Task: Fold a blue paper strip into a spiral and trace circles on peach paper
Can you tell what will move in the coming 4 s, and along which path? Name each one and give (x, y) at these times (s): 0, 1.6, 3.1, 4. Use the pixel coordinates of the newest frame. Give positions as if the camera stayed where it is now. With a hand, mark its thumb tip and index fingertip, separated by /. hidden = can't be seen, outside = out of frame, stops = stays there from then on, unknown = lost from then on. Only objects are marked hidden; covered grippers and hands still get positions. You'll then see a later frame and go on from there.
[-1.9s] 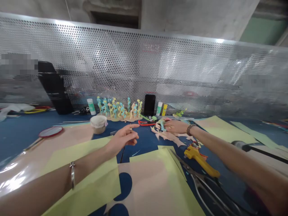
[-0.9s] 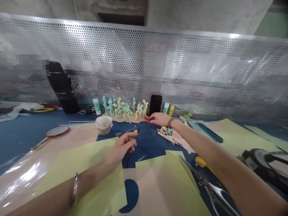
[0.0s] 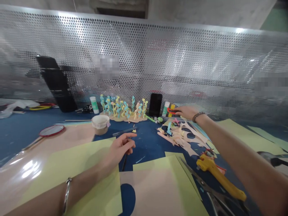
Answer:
red-handled tool: (172, 112) (180, 118) stops
pile of peach paper scraps: (178, 133) (182, 138) (186, 138) (186, 138)
right hand: (175, 113)/(173, 111) (180, 132)/(178, 135) (182, 118)/(176, 119) (165, 131)/(164, 131)

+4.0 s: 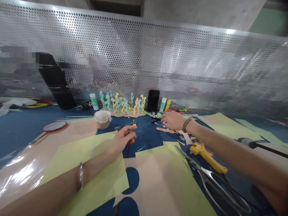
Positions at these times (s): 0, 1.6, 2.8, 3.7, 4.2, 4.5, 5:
small white cup: (103, 119) (108, 120) (175, 191) (181, 195) (182, 198) (181, 198) (181, 201)
left hand: (136, 133)/(136, 129) (118, 117)/(100, 99) (158, 184)/(164, 160) (152, 169)/(161, 159) (151, 170)/(160, 159) (180, 206)/(186, 172) (183, 215)/(187, 176)
right hand: (162, 124)/(162, 124) (220, 186)/(210, 176) outside/(197, 214) (204, 215)/(187, 211) outside/(184, 212) outside/(184, 210) (228, 163)/(220, 154)

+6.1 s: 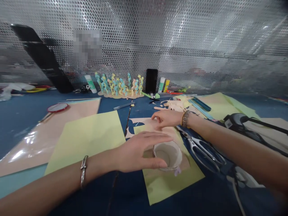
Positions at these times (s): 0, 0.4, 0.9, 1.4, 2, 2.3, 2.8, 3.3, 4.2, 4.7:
small white cup: (167, 157) (167, 155) (164, 148) (155, 129) (154, 130) (146, 116) (143, 115) (139, 117) (140, 127) (137, 129)
peach pen: hidden hidden hidden hidden (165, 95) (175, 105) (168, 138) (170, 155) (172, 155) (173, 154)
peach paper sheet with cut-outs: (155, 128) (157, 130) (154, 124) (148, 111) (148, 113) (148, 113) (148, 113) (142, 134) (150, 122) (150, 122)
yellow paper sheet: (169, 182) (169, 182) (169, 182) (158, 147) (143, 153) stops
left hand: (168, 169)/(174, 141) (167, 170)/(175, 140) (164, 157)/(170, 134) (154, 133)/(160, 118) (154, 143)/(160, 121) (148, 121)/(149, 105) (145, 119)/(146, 104) (140, 124)/(141, 108) (138, 131)/(145, 118) (137, 133)/(145, 118)
right hand: (156, 129)/(153, 121) (157, 131)/(153, 121) (153, 127)/(145, 119) (149, 103)/(147, 100) (167, 100)/(166, 102) (172, 108)/(167, 108) (169, 136)/(160, 127) (169, 151)/(153, 140) (172, 152)/(158, 146) (173, 152)/(159, 142)

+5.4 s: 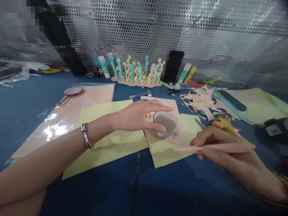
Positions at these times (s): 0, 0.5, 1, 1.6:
peach pen: (212, 148) (215, 150) (211, 152) (174, 153)
left hand: (167, 132)/(174, 111) (171, 133)/(179, 115) unknown
right hand: (200, 148)/(198, 153) (208, 151)/(205, 151) (205, 156)/(199, 152) (175, 158)/(165, 152)

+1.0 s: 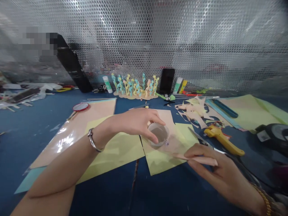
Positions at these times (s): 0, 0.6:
peach pen: (195, 159) (165, 161)
right hand: (190, 162)/(185, 159) (165, 165)/(157, 160)

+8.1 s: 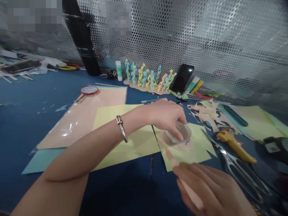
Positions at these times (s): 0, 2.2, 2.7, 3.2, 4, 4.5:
small white cup: (179, 134) hidden (177, 133) (180, 131) (180, 107) (162, 92)
peach pen: (184, 182) (184, 102) (190, 110) (195, 118) (235, 157) (221, 159)
right hand: (178, 175)/(170, 167) (176, 105)/(179, 112) unknown

